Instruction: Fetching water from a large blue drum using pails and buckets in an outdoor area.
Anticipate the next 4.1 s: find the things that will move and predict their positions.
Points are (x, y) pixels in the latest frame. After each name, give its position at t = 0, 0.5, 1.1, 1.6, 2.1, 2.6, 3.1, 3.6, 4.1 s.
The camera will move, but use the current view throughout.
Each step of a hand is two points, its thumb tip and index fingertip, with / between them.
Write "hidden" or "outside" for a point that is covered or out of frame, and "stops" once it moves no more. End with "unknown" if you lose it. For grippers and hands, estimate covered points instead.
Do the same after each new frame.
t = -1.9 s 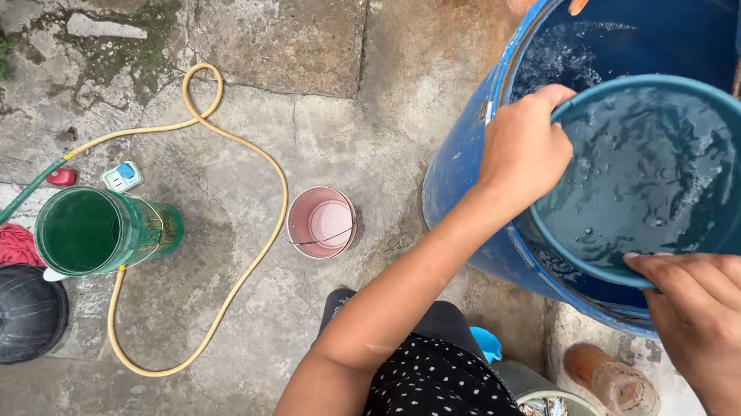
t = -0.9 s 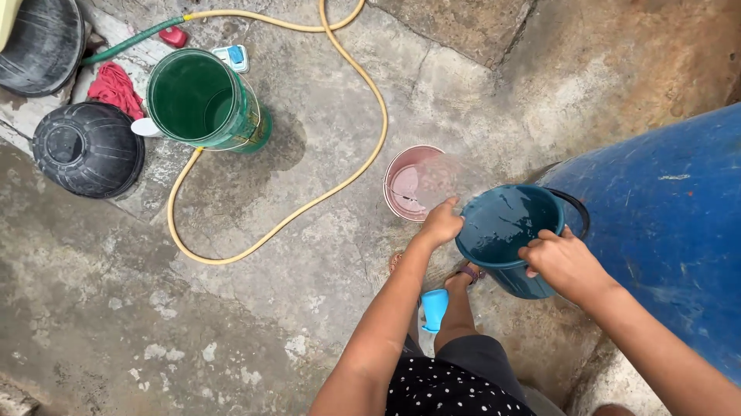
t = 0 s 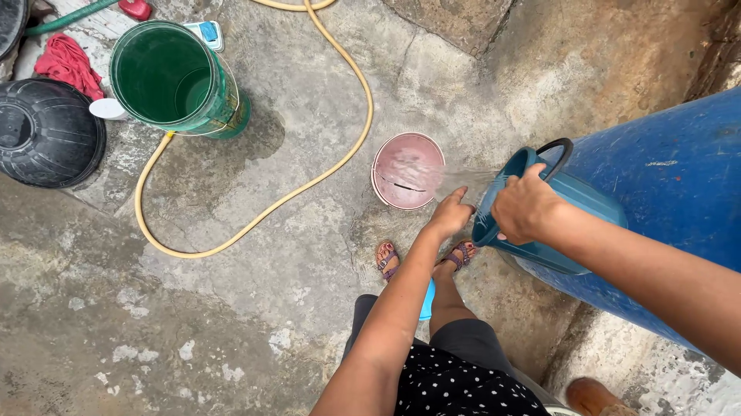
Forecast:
teal plastic pail: (550, 214) (555, 210) outside (684, 260) (662, 212) outside outside (605, 211) (543, 232)
left hand: (473, 207)/(464, 186) (476, 197)/(472, 177) outside (719, 220)/(737, 205) (706, 209)/(723, 196) outside outside (516, 177)/(511, 182) (480, 211)/(457, 199)
right hand: (516, 236)/(513, 214) (501, 229)/(536, 195) outside (675, 215)/(717, 229) (631, 229)/(633, 229) outside outside (591, 271)/(637, 267) (533, 265)/(555, 244)

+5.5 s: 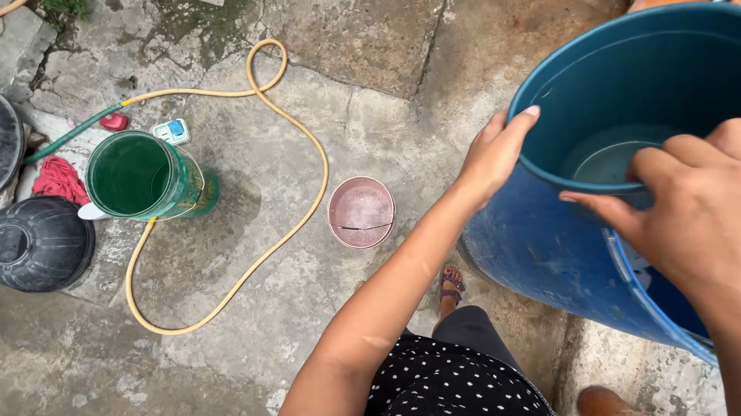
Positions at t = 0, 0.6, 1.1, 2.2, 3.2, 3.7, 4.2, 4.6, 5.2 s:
teal plastic pail: (631, 104) (587, 279) (582, 226) (720, 236) (425, 231) (439, 234) (431, 228) (406, 184) (637, 228)
left hand: (532, 113)/(526, 122) (598, 221)/(561, 201) (574, 217)/(551, 191) (690, 167)/(647, 175) (386, 216)/(374, 209) (395, 219)/(383, 210) (383, 209)/(369, 209) (374, 184)/(384, 187) (596, 195)/(589, 153)
right hand: (576, 208)/(636, 193) (594, 238)/(617, 242) (559, 235)/(569, 236) (678, 303)/(712, 306) (423, 265)/(431, 242) (397, 239)/(409, 213) (353, 222)/(371, 190) (399, 217)/(412, 192) (619, 218)/(658, 226)

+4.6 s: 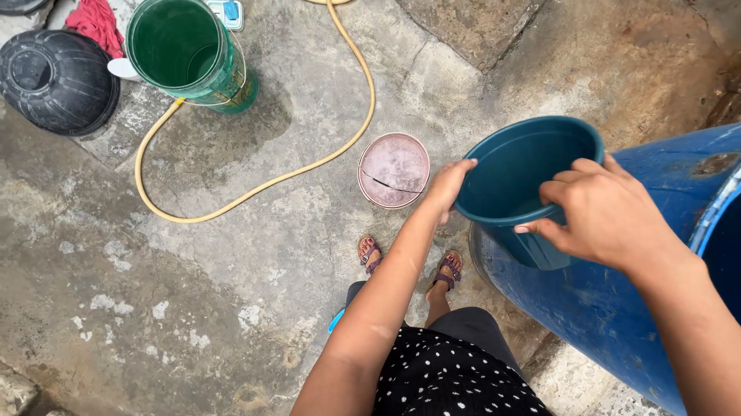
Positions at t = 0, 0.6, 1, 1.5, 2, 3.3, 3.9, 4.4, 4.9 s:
teal plastic pail: (529, 185) outside (657, 326) (644, 271) (664, 286) (722, 324) (475, 262) (483, 201) (478, 143)
left hand: (477, 162)/(480, 168) outside (684, 290)/(687, 274) (672, 291)/(672, 274) (699, 289)/(678, 270) (606, 278)/(590, 267) (426, 238)/(430, 243) (402, 210)/(394, 203) (392, 193)/(388, 182)
right hand: (528, 231)/(558, 208) outside (646, 281)/(676, 291) (616, 282)/(618, 279) (626, 296)/(636, 289) outside (488, 289)/(486, 281) (485, 230)/(487, 225) (470, 166)/(475, 165)

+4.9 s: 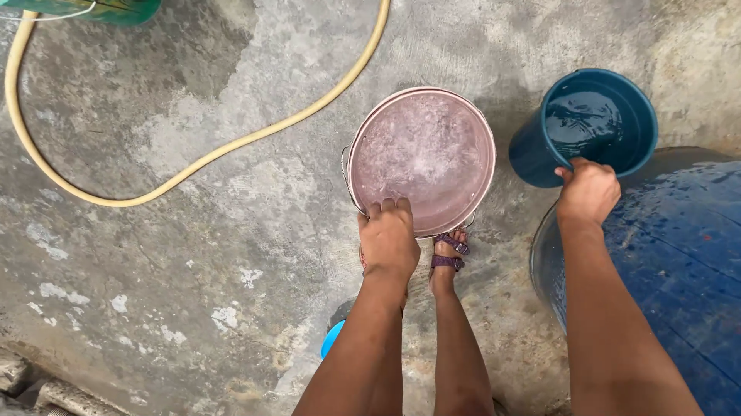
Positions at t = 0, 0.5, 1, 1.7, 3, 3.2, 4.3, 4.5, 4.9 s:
teal plastic pail: (588, 127) (551, 163) (551, 180) stops
pink bucket with wire handle: (420, 162) (428, 141) (457, 150) outside outside outside hidden hidden hidden
left hand: (405, 232)/(400, 206) (444, 184)/(433, 169) (421, 196)/(409, 185) outside outside outside outside outside outside
right hand: (558, 172)/(569, 171) (533, 210)/(533, 200) (452, 220)/(462, 217) outside unknown

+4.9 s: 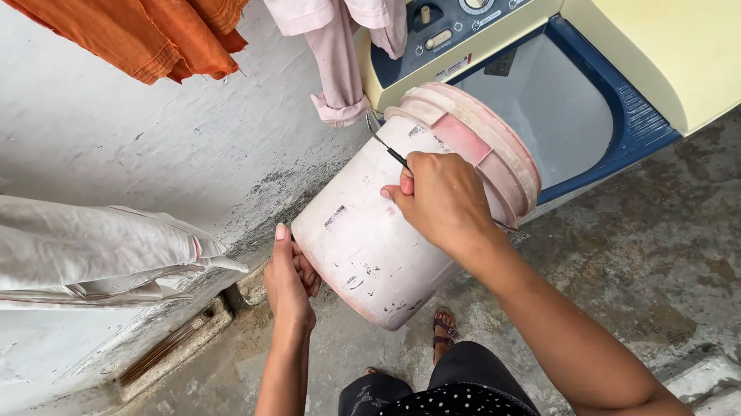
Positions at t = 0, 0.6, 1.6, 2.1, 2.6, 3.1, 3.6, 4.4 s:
pink bucket with wire handle: (411, 208) (417, 191) (357, 234) outside outside outside outside outside
left hand: (275, 232)/(307, 266) (323, 185)/(330, 215) (316, 271)/(331, 290) outside/(322, 405) outside outside outside outside
right hand: (385, 195)/(415, 196) (421, 160)/(463, 170) (330, 256)/(361, 248) outside/(286, 401) outside outside outside outside

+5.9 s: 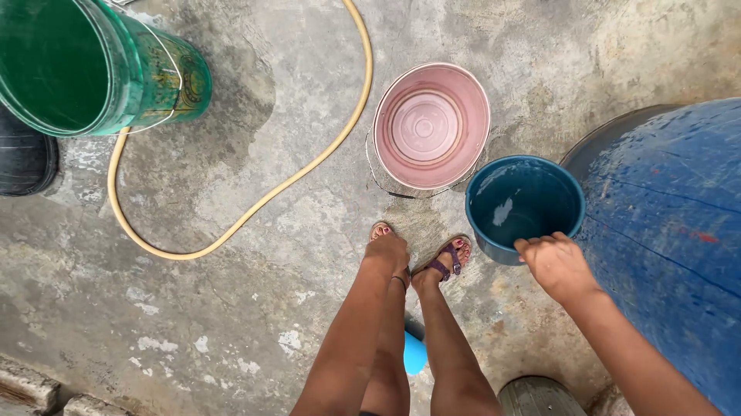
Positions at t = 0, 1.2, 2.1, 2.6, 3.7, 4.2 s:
teal plastic pail: (524, 208) (532, 296) outside outside outside hidden
left hand: (405, 251)/(401, 244) (469, 326)/(454, 265) outside outside outside unknown
right hand: (525, 256)/(525, 254) (448, 313)/(507, 267) outside outside outside unknown

